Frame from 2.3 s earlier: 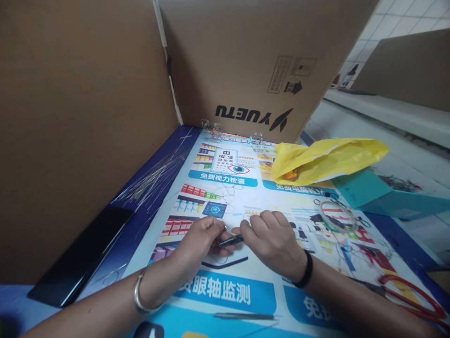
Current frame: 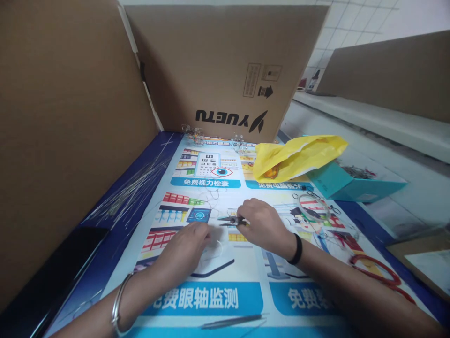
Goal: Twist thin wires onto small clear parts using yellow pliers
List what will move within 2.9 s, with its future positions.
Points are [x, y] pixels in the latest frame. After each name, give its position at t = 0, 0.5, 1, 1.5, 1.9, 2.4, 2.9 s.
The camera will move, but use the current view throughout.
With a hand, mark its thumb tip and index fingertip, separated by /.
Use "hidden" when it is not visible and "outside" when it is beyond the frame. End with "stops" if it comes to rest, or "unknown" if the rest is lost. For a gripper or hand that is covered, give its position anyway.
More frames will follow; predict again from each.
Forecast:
small pliers with dark metal jaws: [238, 221] [233, 232] [238, 228] [232, 230] [231, 229] [231, 231] [233, 235]
thin bent wire piece: [214, 241] [211, 233] [220, 238] [206, 233] [206, 234] [206, 235] [209, 240]
left hand: [206, 239]/[208, 244] [210, 234]/[209, 237] [216, 239]/[216, 243] [206, 220]/[204, 232] [203, 219]/[201, 229] [205, 219]/[202, 228] [207, 226]/[208, 234]
right hand: [241, 221]/[240, 221] [227, 237]/[233, 241] [228, 233]/[241, 239] [234, 227]/[236, 229] [233, 221]/[241, 224] [231, 222]/[241, 225] [238, 232]/[241, 234]

